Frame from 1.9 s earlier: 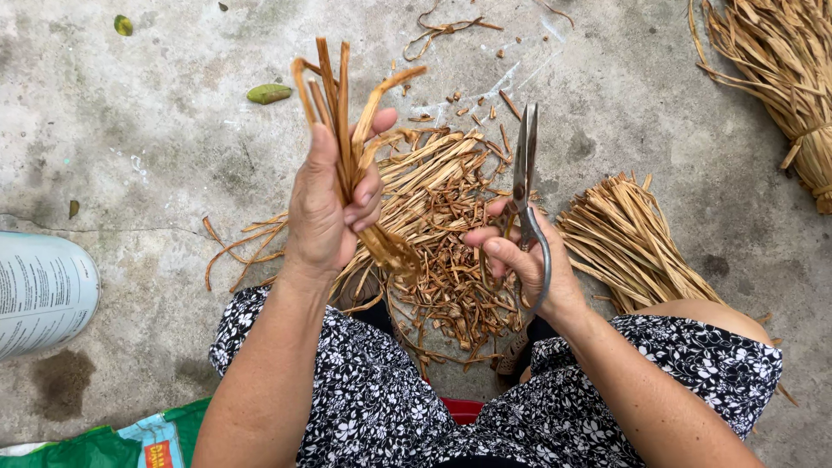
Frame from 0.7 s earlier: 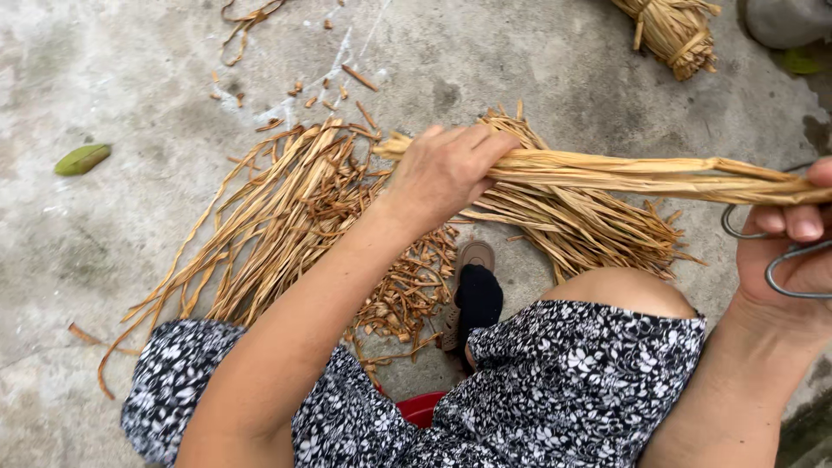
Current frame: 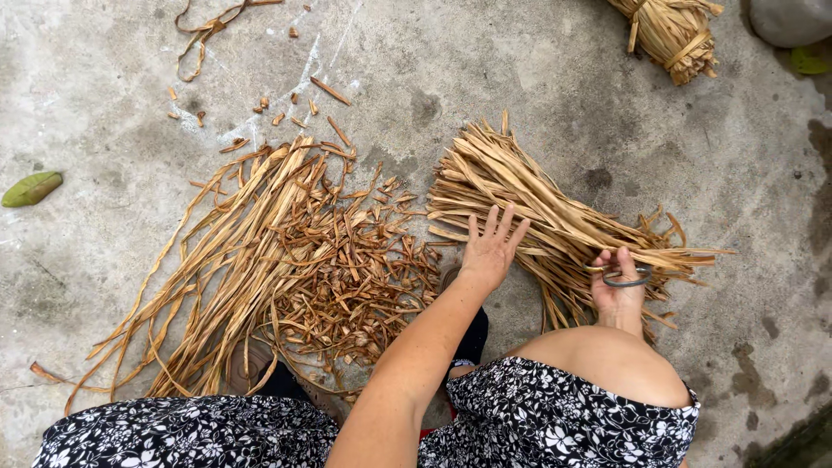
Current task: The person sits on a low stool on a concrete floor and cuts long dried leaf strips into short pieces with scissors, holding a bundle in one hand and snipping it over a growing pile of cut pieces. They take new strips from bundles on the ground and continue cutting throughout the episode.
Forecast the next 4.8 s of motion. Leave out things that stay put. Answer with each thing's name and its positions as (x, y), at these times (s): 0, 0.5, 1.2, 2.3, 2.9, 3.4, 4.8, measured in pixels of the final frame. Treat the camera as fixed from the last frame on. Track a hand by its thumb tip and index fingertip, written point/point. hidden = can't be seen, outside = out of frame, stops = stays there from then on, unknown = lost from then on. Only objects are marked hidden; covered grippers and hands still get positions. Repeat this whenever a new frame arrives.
metal scissors: (624, 274) (651, 253) (703, 213) (408, 211) (337, 245) (341, 288) (375, 285)
bunch of dried leaf strips: hidden hidden hidden (114, 179) (301, 244) (290, 284) (205, 293)
left hand: (494, 252)/(527, 215) (398, 243)/(403, 233) (243, 236)/(211, 207) (141, 183)/(144, 185) (327, 317)/(329, 256) (271, 264)/(309, 245) (226, 274)/(259, 279)
right hand: (625, 225)/(624, 227) (647, 314)/(656, 311) (677, 285)/(689, 229) (392, 254)/(393, 218) (320, 293)/(320, 240) (327, 338)/(329, 310) (392, 334)/(374, 271)

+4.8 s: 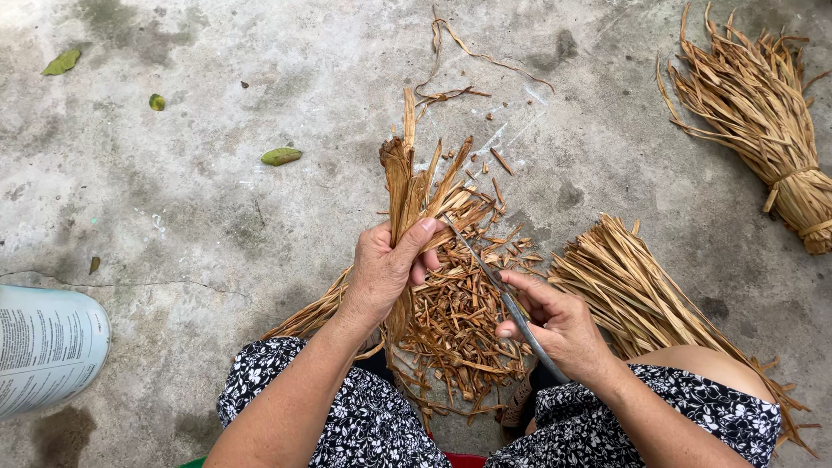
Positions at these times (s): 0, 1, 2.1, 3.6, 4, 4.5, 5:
metal scissors: (501, 289) (536, 267) (535, 232) (514, 278) (514, 280) (509, 287) (518, 288)
bunch of dried leaf strips: (406, 234) (418, 243) (444, 260) (411, 246) (412, 250) (414, 248) (425, 251)
left hand: (429, 225)/(438, 241) (445, 252)/(457, 237) (469, 264)/(482, 253) (428, 244)/(438, 237) (430, 250)/(442, 244) (435, 257)/(432, 271) (439, 264)/(430, 270)
right hand: (503, 331)/(502, 279) (528, 312)/(530, 258) (497, 260)/(519, 219) (500, 311)/(509, 270) (502, 313)/(508, 276) (494, 325)/(500, 282) (496, 317)/(503, 288)

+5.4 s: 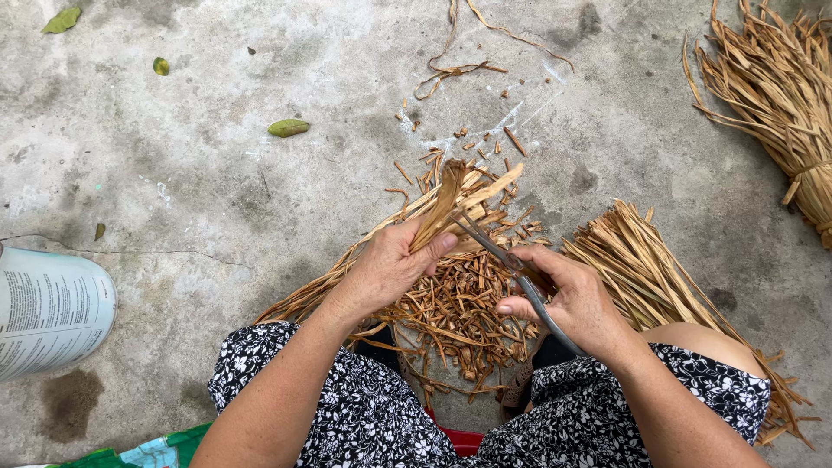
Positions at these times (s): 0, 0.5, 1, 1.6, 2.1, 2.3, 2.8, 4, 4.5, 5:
metal scissors: (519, 270) (523, 268) (526, 269) (535, 263) (534, 263) (532, 264) (550, 256) (554, 237) (531, 254) (571, 248)
bunch of dried leaf strips: (432, 226) (417, 223) (420, 227) (421, 231) (425, 235) (426, 237) (421, 236) (396, 222) (422, 226) (453, 239)
left hand: (453, 239)/(449, 243) (438, 224)/(443, 230) (447, 232)/(446, 236) (448, 235)/(448, 238) (454, 238)/(457, 235) (456, 249)/(452, 248) (453, 256)/(448, 245) (430, 219)/(441, 210) (448, 223)/(460, 219) (473, 262)/(468, 258)
right hand: (499, 310)/(509, 259) (504, 301)/(515, 261) (507, 302)/(519, 264) (512, 299)/(521, 251) (510, 296)/(517, 257) (512, 299)/(519, 260) (524, 293)/(530, 255) (530, 265)/(536, 239) (510, 284)/(516, 251) (534, 279)/(547, 227)

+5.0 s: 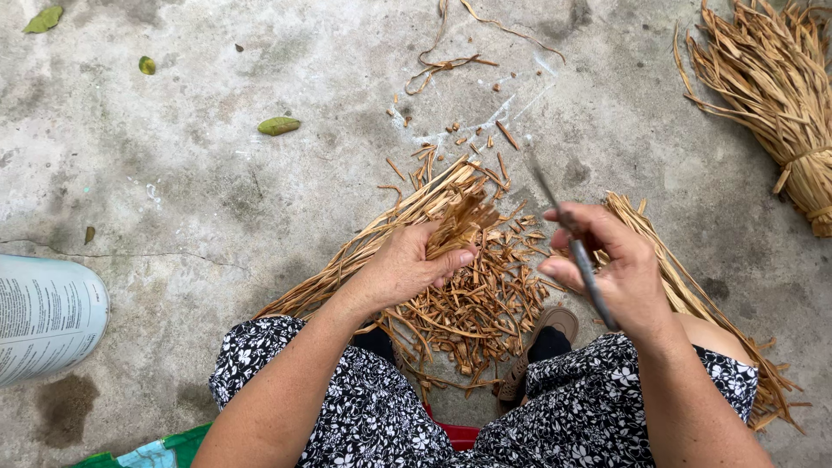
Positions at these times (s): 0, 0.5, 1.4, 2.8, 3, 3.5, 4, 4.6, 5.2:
metal scissors: (572, 237) (523, 255) (643, 164) (477, 345) (454, 357) (528, 251) (510, 242) (511, 247) (495, 251)
bunch of dried leaf strips: (452, 231) (452, 239) (533, 200) (393, 210) (394, 215) (381, 150) (414, 197) (405, 197) (378, 192)
left hand: (474, 254)/(468, 250) (478, 262)/(462, 248) (498, 216)/(514, 242) (366, 109)/(392, 109) (373, 114)/(397, 111) (403, 155)/(422, 157) (448, 202)/(453, 190) (438, 201)/(446, 190) (401, 185)/(402, 181)
right hand: (535, 269)/(547, 216) (515, 284)/(525, 232) (556, 187)/(598, 164) (468, 371)/(461, 342) (464, 389)/(453, 353) (509, 280)/(509, 237) (492, 279)/(497, 234) (495, 277)/(497, 240) (483, 291)/(488, 237)

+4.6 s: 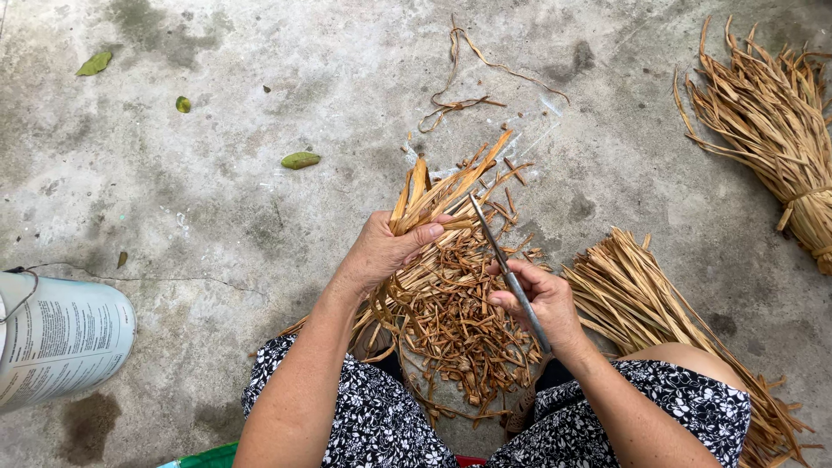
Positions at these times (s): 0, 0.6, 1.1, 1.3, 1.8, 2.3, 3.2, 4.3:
metal scissors: (507, 272) (492, 276) (485, 266) (483, 266) (484, 266) (509, 248) (497, 249) (463, 277)
bunch of dried leaf strips: (411, 227) (387, 223) (389, 231) (393, 234) (390, 232) (381, 222) (362, 225) (339, 232)
left hand: (440, 231)/(447, 221) (407, 218)/(408, 213) (416, 228)/(417, 221) (424, 231)/(424, 228) (405, 216)/(429, 225) (400, 206)/(420, 211) (375, 203)/(399, 205) (330, 220)/(358, 220)
right hand: (493, 299)/(495, 266) (480, 312)/(485, 263) (473, 301)/(481, 254) (472, 300)/(478, 254) (473, 303)/(478, 255) (490, 278)/(493, 250) (496, 260)/(479, 265) (470, 271)/(440, 289)

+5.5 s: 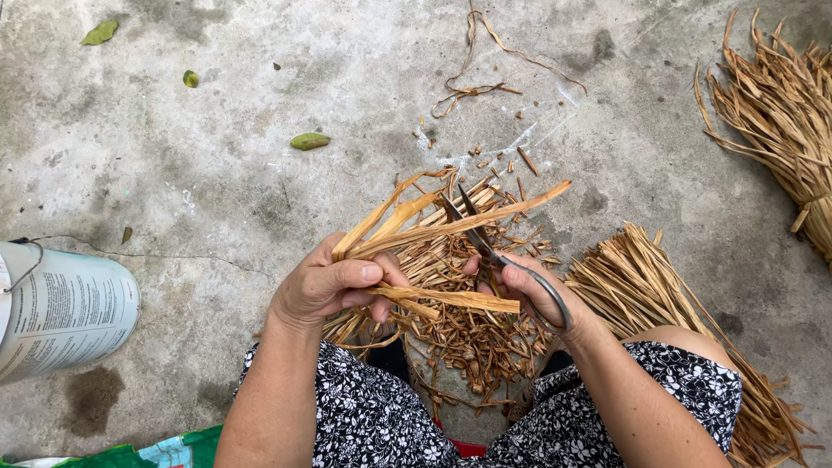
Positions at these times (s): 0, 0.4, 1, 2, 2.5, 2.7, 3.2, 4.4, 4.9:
metal scissors: (491, 255) (496, 245) (498, 223) (738, 255) (484, 266) (598, 237) hidden (692, 320) (561, 264)
bunch of dried leaf strips: (364, 260) (408, 276) (423, 201) (432, 213) (513, 269) (531, 247) outside hidden hidden
left hand: (371, 271)/(399, 280) (426, 292)/(447, 305) (439, 183)/(459, 184) (454, 222)/(452, 232) (489, 295)/(492, 288) (490, 254)/(506, 232) (420, 233)/(428, 221) (392, 257)/(384, 226) (389, 244)/(389, 242)
right hand: (509, 267)/(470, 266) (511, 250)/(479, 261) (456, 272)/(475, 230) (752, 201)/(771, 202) (504, 293)/(494, 244) (600, 265)/(608, 226) outside (640, 338)/(631, 290) (563, 292)/(566, 260)

